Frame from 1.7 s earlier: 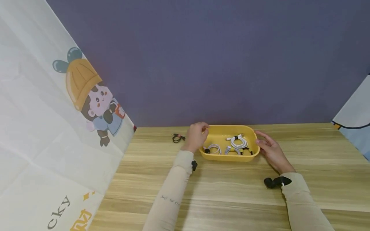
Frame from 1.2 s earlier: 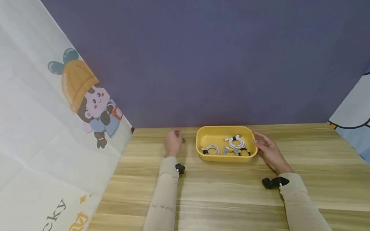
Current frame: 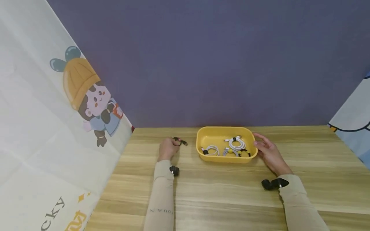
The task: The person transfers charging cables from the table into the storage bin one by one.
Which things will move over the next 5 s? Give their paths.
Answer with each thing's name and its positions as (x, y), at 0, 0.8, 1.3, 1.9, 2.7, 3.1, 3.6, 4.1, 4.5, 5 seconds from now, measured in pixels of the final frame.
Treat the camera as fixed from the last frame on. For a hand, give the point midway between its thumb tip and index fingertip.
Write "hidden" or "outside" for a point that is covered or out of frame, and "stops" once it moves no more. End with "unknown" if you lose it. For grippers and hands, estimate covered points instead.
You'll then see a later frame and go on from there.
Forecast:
coiled black charging cable: (179, 141) (179, 142) (179, 141) (180, 139) (177, 138) (178, 136) (179, 135) (181, 132) (185, 132) (189, 131)
left hand: (180, 148) (179, 149) (180, 146) (180, 141) (179, 138) (180, 138) (182, 137) (184, 135) (188, 134) (191, 133)

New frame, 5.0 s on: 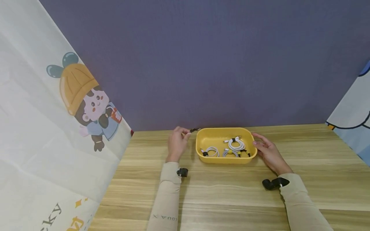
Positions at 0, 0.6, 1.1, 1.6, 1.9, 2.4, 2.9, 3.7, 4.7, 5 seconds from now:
coiled black charging cable: (193, 130) (198, 130) (204, 131) (211, 131) (214, 133) (215, 135) (216, 135) (217, 136) (217, 139) (217, 139)
left hand: (192, 133) (197, 134) (203, 134) (210, 134) (213, 136) (214, 137) stops

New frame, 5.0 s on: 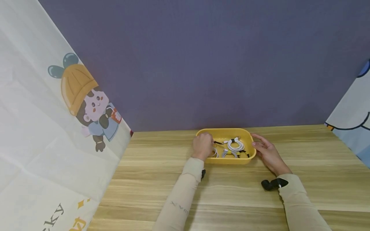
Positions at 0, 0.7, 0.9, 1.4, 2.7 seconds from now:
left hand: (215, 143) (212, 144) (212, 145) (213, 145) (197, 137)

